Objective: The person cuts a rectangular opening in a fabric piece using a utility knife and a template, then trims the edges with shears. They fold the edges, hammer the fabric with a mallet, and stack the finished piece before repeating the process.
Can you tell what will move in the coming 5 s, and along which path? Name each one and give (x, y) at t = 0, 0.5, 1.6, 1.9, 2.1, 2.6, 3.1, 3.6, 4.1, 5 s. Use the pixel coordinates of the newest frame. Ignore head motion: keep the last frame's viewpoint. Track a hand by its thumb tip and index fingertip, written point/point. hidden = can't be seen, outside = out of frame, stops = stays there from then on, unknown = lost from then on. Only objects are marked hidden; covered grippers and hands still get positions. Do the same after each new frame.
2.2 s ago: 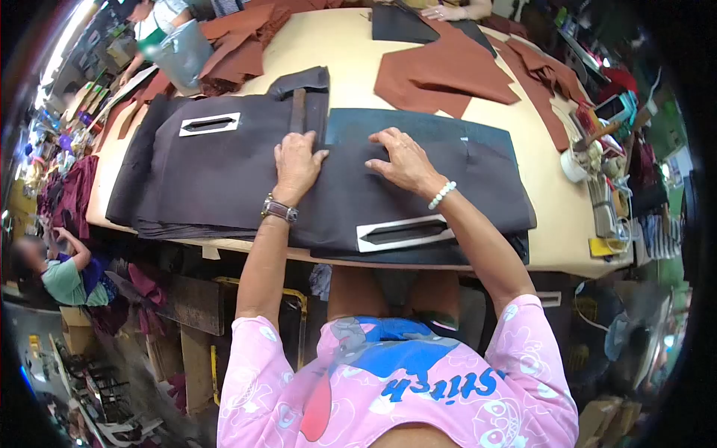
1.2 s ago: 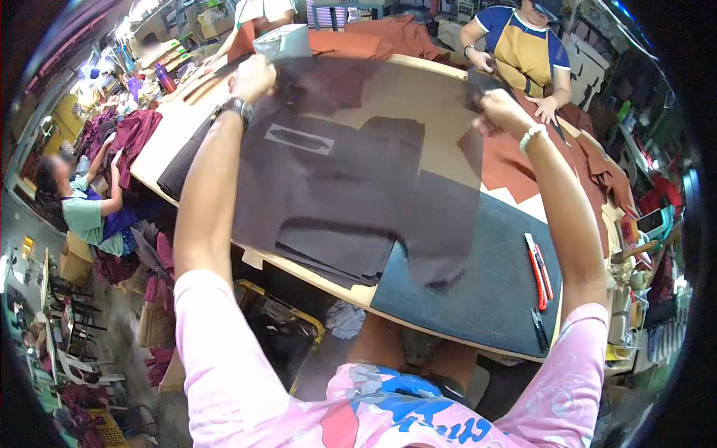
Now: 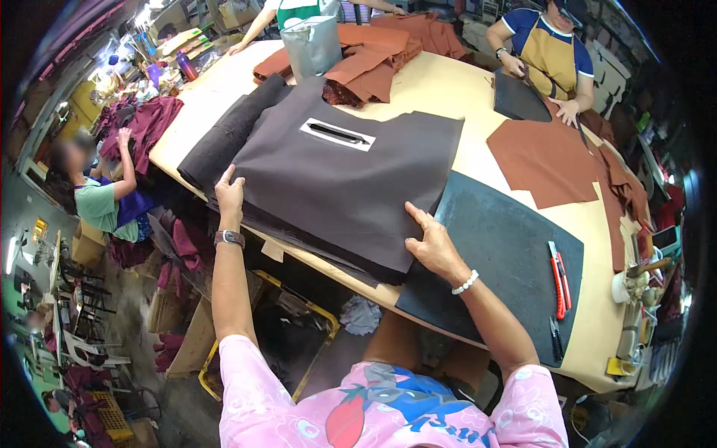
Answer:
wooden-handled hammer: hidden hidden hidden (430, 148) (440, 154) (376, 140) (385, 159) (410, 168) (428, 156) (430, 176)
left hand: (241, 181)/(232, 165) (237, 184)/(227, 170) (366, 135)/(350, 123) (378, 143)/(350, 122) (381, 145)/(352, 122) (372, 151)/(349, 127) (359, 149)/(348, 135) (364, 146)/(351, 123) (369, 135)/(350, 123) (400, 144)/(382, 108)
right hand: (412, 241)/(409, 203) (397, 238)/(405, 212) (427, 197)/(433, 175) (415, 183)/(442, 160) (434, 175)/(449, 164) (387, 194)/(395, 155) (386, 193)/(390, 166) (445, 198)/(420, 175) (418, 179)/(434, 165) (517, 424)/(530, 421)

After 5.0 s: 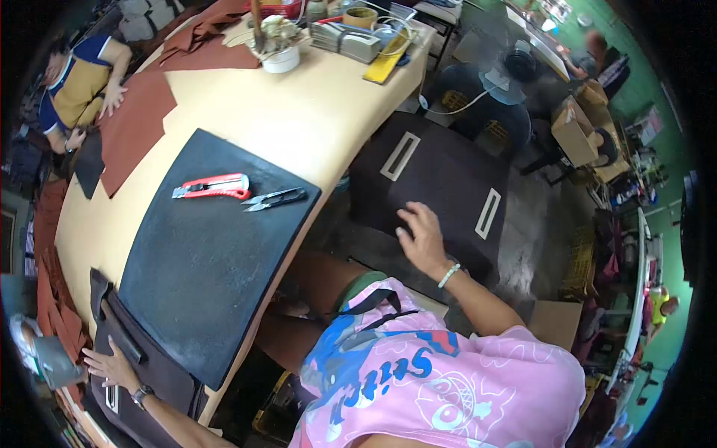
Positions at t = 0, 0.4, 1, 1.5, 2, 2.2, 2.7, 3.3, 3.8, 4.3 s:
dark fabric piece with white rectangular frame: (431, 190) (430, 192) (429, 189) (285, 156) (96, 151) (175, 232) (195, 313) (206, 309) (205, 288) (204, 286)
red utility knife: (213, 187) (213, 187) (213, 187) (213, 187) (213, 187) (213, 187) (213, 187) (213, 187) (213, 187) (194, 189)
small black thread snips: (276, 199) (276, 199) (276, 199) (276, 199) (276, 199) (276, 199) (276, 199) (284, 178) (236, 257) (244, 226)
left hand: (106, 336)/(84, 347) (198, 305)/(167, 301) (196, 307)/(169, 302) (320, 255)/(228, 217) (41, 307)/(24, 276) (99, 343)/(88, 319) (195, 311)/(156, 292) (244, 280)/(208, 265) (290, 300)/(254, 275) (199, 298)/(161, 306)
right hand: (402, 232)/(403, 214) (478, 174)/(491, 176) (470, 142)/(464, 146) (254, 137)/(238, 146) (119, 129)/(77, 104) (223, 284)/(205, 273) (245, 406)/(238, 393) (280, 185)/(283, 177) (241, 255)/(243, 250) (209, 188)/(213, 172)

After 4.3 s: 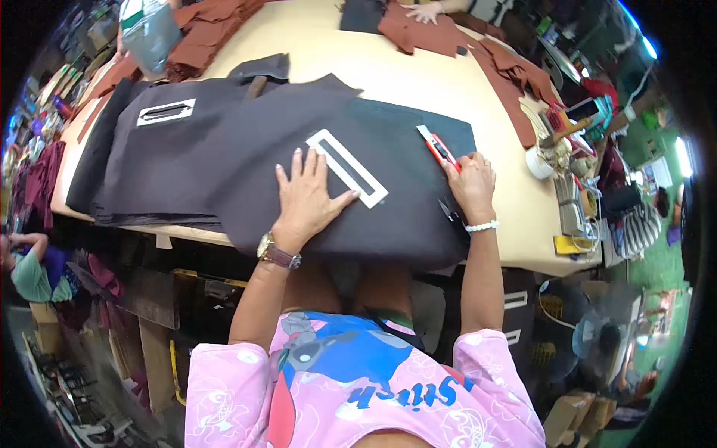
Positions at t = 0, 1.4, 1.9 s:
red utility knife: (439, 150) (338, 158) (337, 147)
right hand: (449, 165)/(460, 163) (359, 173)/(352, 147) (360, 159)/(348, 140)

